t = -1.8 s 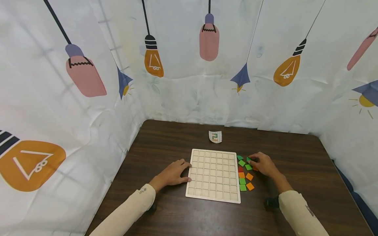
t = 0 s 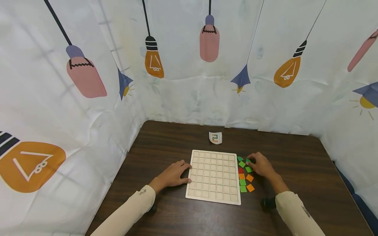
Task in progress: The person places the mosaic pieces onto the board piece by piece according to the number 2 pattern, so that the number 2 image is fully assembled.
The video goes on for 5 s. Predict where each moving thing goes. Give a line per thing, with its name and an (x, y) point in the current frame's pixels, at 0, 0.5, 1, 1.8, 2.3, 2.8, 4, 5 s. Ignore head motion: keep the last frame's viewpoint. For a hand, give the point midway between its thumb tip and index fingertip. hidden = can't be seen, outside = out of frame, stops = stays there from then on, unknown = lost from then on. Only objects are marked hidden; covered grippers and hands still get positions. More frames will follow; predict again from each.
dark green rounded-corner mosaic tile: (248, 161) (249, 159) (248, 159) (239, 160) (231, 160) (227, 161) (220, 161) (219, 161)
right hand: (243, 163) (244, 161) (242, 160) (233, 162) (225, 164) (221, 163) (214, 164) (213, 163)

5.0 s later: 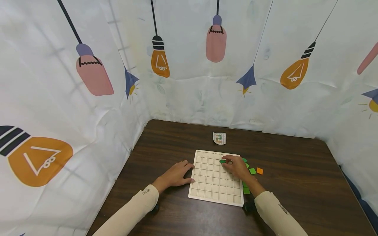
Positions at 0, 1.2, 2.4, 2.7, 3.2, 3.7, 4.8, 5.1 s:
right hand: (217, 164) (217, 165) (218, 165) (218, 164) (218, 164) (218, 164) (241, 168) (247, 172)

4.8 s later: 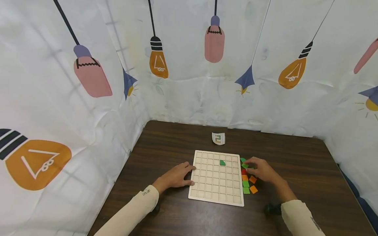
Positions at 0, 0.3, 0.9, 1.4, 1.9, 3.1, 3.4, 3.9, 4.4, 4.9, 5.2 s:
light green square mosaic tile: (252, 171) (252, 171) (252, 171) (252, 170) (252, 170) (251, 166) (248, 166) (243, 164) (237, 163) (231, 163) (228, 162)
right hand: (241, 168) (247, 172) (248, 173) (248, 172) (247, 172) (246, 169) (244, 169) (238, 168) (232, 166) (226, 166) (223, 165)

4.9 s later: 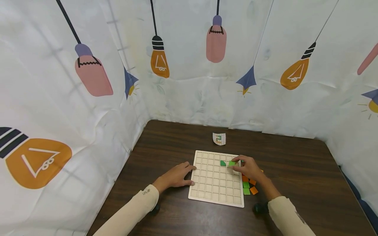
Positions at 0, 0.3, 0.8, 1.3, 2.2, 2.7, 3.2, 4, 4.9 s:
light green square mosaic tile: (232, 164) (229, 163) (223, 163) (221, 162) (217, 162) stops
right hand: (227, 166) (224, 166) (218, 166) (215, 165) (211, 165) (211, 165) (211, 165) (211, 165) (214, 165)

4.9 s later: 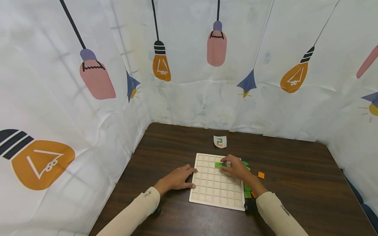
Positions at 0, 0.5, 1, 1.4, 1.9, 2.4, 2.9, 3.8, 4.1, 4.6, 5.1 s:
right hand: (215, 167) (230, 172) (243, 175) (252, 177) (255, 178) (258, 178) (258, 178) (258, 178) (258, 178) stops

